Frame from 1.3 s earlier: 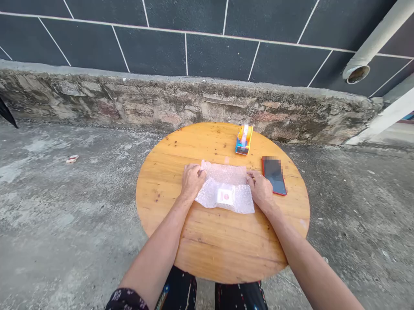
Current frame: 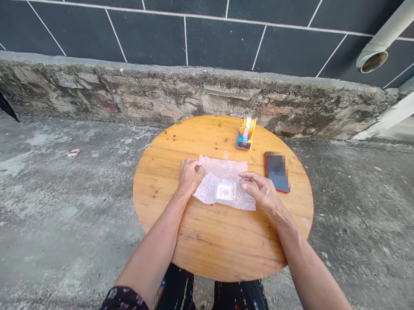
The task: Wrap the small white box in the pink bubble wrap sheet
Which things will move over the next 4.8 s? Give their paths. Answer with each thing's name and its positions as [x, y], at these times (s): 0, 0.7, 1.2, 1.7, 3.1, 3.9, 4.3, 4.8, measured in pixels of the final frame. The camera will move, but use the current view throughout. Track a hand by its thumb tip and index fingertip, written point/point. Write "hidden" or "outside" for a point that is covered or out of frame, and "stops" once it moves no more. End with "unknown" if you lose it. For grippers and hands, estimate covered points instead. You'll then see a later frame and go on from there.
pink bubble wrap sheet: [224, 181] [224, 183] [222, 202] [221, 203] [224, 199] [225, 201] [223, 200] [221, 205]
left hand: [202, 167]/[201, 171] [203, 180]/[202, 165] [178, 218]/[188, 223] [203, 232]/[204, 241] [205, 231]/[211, 228] [216, 215]/[217, 203] [215, 215]/[217, 202] [204, 204]/[210, 201]
right hand: [242, 185]/[239, 178] [243, 192]/[240, 183] [257, 239]/[246, 237] [251, 254]/[244, 248] [182, 195]/[179, 180] [228, 214]/[225, 193] [227, 227]/[221, 209] [239, 216]/[234, 203]

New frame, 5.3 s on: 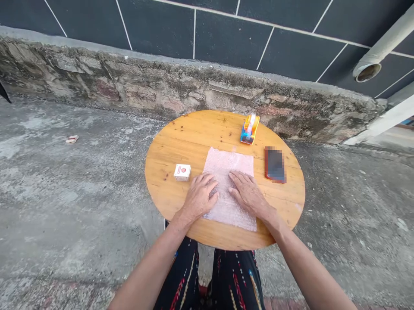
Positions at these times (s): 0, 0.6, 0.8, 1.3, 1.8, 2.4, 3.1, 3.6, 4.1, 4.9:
small white box: [182, 172] [182, 172] [182, 172] [182, 172] [182, 172] [182, 172] [182, 172] [182, 172] [182, 172] [201, 179]
left hand: [217, 193]/[219, 184] [216, 193]/[219, 184] [216, 193]/[219, 185] [217, 193]/[219, 184] [216, 193]/[219, 183] [216, 193]/[219, 184] [216, 193]/[219, 184] [216, 193]/[219, 183] [200, 184]/[204, 172] [204, 186]/[195, 164]
right hand: [230, 188]/[228, 175] [242, 186]/[240, 174] [242, 187]/[239, 174] [229, 200]/[228, 183] [233, 215]/[227, 202] [250, 206]/[245, 199] [248, 184]/[246, 175] [249, 206]/[245, 193] [249, 206]/[248, 192] [251, 206]/[250, 192]

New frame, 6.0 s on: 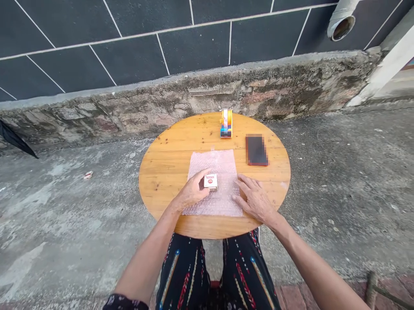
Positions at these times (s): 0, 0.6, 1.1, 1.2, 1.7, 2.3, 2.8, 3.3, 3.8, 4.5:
left hand: [206, 190]/[213, 169] [205, 190]/[213, 171] [205, 190]/[213, 170] [205, 191]/[214, 170] [205, 189]/[212, 170] [197, 199]/[204, 178] [200, 215]/[206, 206] [200, 216]/[205, 206] [201, 209]/[202, 198] [203, 200]/[208, 196]
right hand: [235, 196]/[234, 183] [235, 196]/[233, 183] [235, 196]/[233, 184] [235, 196]/[233, 184] [236, 196]/[233, 185] [236, 195]/[234, 186] [226, 220]/[222, 213] [224, 213]/[219, 215] [225, 203]/[223, 205] [214, 189]/[209, 169]

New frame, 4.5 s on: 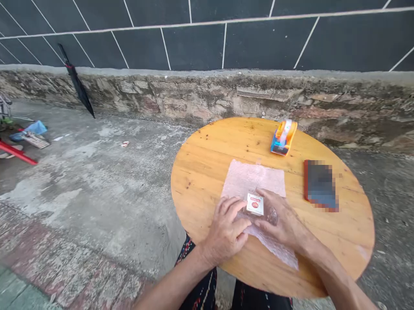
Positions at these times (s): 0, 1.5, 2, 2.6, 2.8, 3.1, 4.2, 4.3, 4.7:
small white box: [255, 205] [254, 215] [255, 220] stops
pink bubble wrap sheet: [257, 207] [254, 216] [264, 206] [256, 205] [253, 204] [256, 205] [252, 222] stops
left hand: [241, 226]/[250, 224] [247, 238]/[255, 242] [255, 223]/[254, 223] [255, 220]/[253, 221] [253, 219]/[252, 217] [253, 216]/[253, 214] [237, 252]/[245, 259] [235, 251]/[244, 259] [234, 254]/[242, 262]
right hand: [256, 215]/[256, 190] [259, 230]/[254, 200] [308, 233]/[288, 211] [292, 229]/[286, 214] [294, 229]/[292, 214] [286, 250]/[275, 237] [263, 238]/[258, 210] [260, 234]/[254, 208] [259, 229]/[257, 206]

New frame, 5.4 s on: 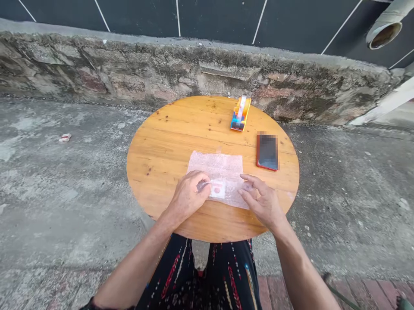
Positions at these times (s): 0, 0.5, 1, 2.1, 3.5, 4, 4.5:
pink bubble wrap sheet: [218, 178] [217, 182] [216, 185] [212, 186] [210, 186] stops
left hand: [207, 186]/[210, 188] [212, 191]/[212, 192] [208, 194]/[212, 192] [177, 215]/[177, 204] [190, 201]/[184, 203] stops
right hand: [241, 190]/[239, 176] [241, 192]/[241, 180] [248, 196]/[248, 184] [216, 208]/[212, 201] [210, 210]/[206, 205] [214, 211]/[209, 201] [213, 208]/[208, 196]

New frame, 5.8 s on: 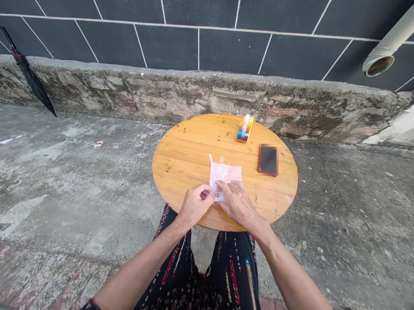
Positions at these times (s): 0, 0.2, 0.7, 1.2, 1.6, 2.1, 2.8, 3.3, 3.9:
left hand: [214, 195]/[214, 197] [214, 197]/[216, 198] [213, 203]/[218, 205] [217, 203]/[221, 204] [216, 205]/[217, 208] [210, 203]/[216, 207] [215, 202]/[212, 207] [213, 203]/[215, 208] [212, 203]/[219, 205]
right hand: [218, 200]/[216, 185] [221, 199]/[217, 179] [222, 200]/[218, 178] [222, 200]/[217, 180] [253, 206]/[253, 201] [237, 204]/[236, 204] [233, 200]/[239, 205] [228, 191]/[233, 197] [226, 191]/[226, 195]

